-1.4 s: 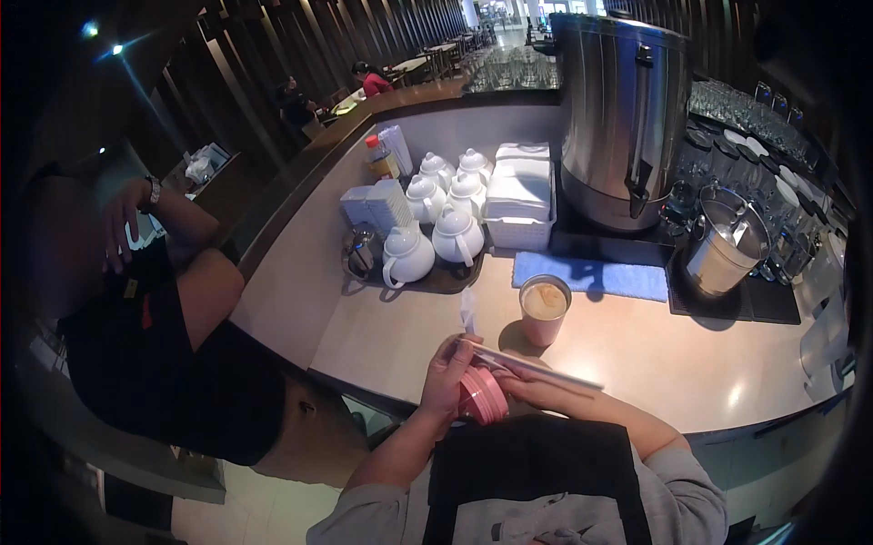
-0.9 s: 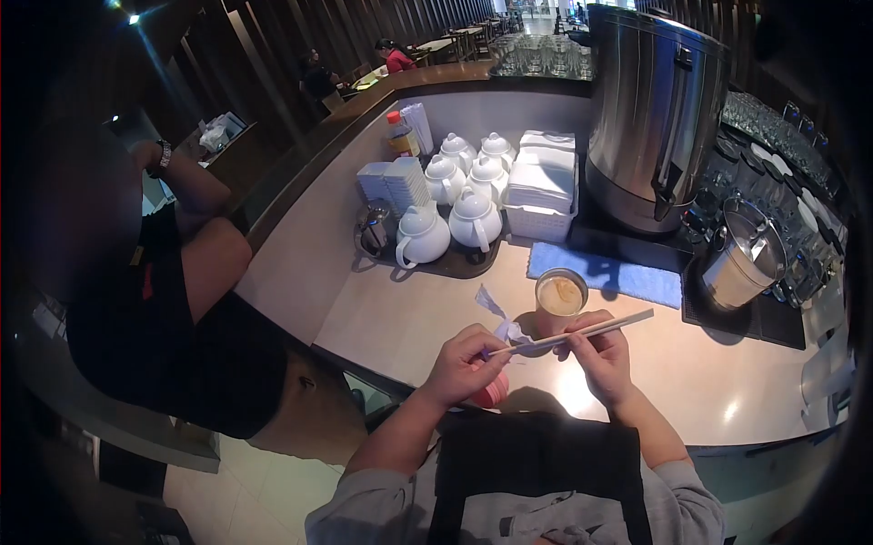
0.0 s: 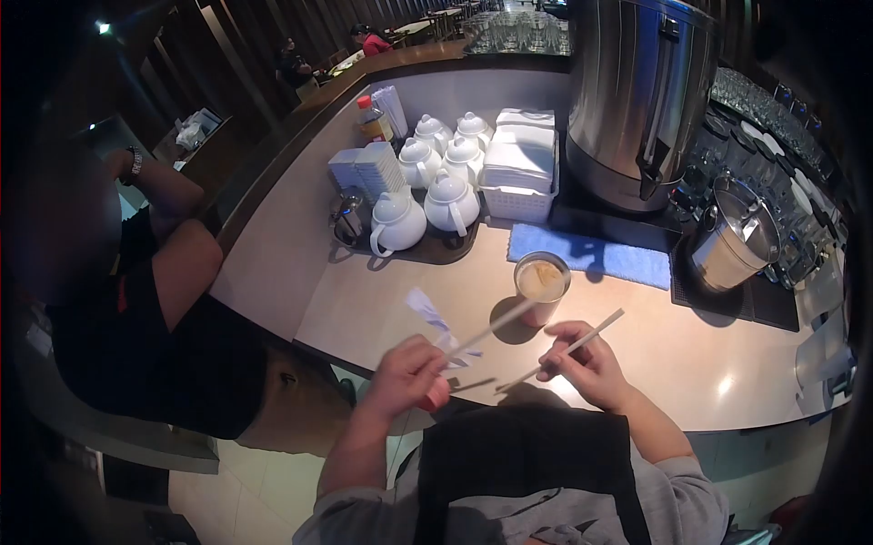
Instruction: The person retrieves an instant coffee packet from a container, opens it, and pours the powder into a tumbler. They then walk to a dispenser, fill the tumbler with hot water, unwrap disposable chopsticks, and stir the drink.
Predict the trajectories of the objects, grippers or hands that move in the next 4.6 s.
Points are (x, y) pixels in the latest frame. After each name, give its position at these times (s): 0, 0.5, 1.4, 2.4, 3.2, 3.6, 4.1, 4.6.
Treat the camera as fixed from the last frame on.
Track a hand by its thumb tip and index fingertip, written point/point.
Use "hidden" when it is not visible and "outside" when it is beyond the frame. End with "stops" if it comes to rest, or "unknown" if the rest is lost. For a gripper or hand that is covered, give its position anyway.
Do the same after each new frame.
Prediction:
pink tumbler lid: (435, 395) (472, 403) (452, 392) (498, 334) stops
pair of wooden chopsticks: (561, 352) (553, 343) (608, 282) (545, 263) (560, 264) (566, 263) (569, 265) (551, 276)
white paper chopstick wrapper: (439, 327) (474, 340) (464, 329) (493, 251) stops
left hand: (442, 359)/(440, 360) (487, 381)/(481, 372) (472, 354)/(470, 355) (505, 321)/(491, 279) (539, 313)/(535, 264) (542, 311)/(533, 266) (541, 319)/(529, 269) (539, 326)/(518, 279)
right hand: (552, 356)/(546, 334) (548, 343)/(539, 340) (641, 271)/(633, 267) (543, 265)/(547, 261) (559, 264)/(562, 257) (565, 260)/(566, 254) (569, 264)/(571, 260) (549, 280)/(549, 277)

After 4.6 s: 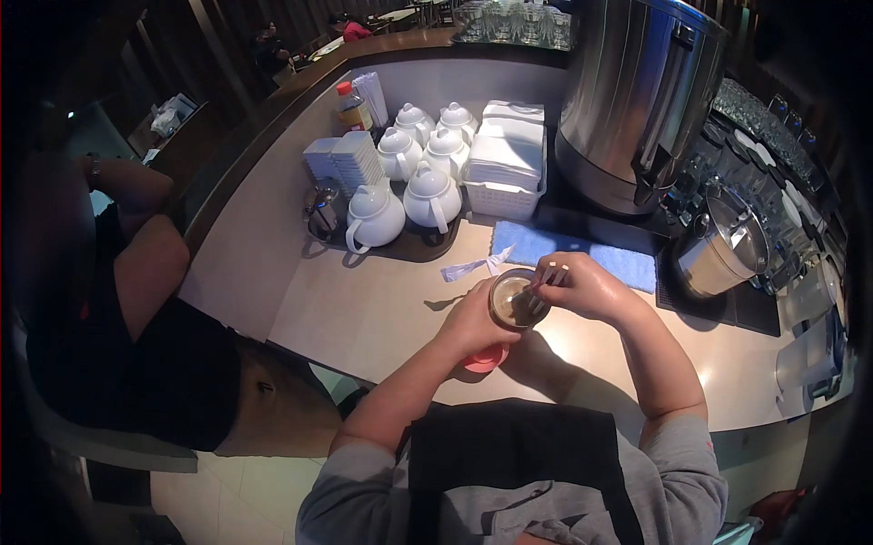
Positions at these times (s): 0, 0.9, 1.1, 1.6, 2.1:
pair of wooden chopsticks: (542, 283) (581, 276) (579, 279) (576, 271) (583, 273)
right hand: (540, 288)/(539, 283) (592, 260)/(588, 258) (586, 266)/(580, 263) (598, 242)/(594, 247) (622, 232)/(615, 236)

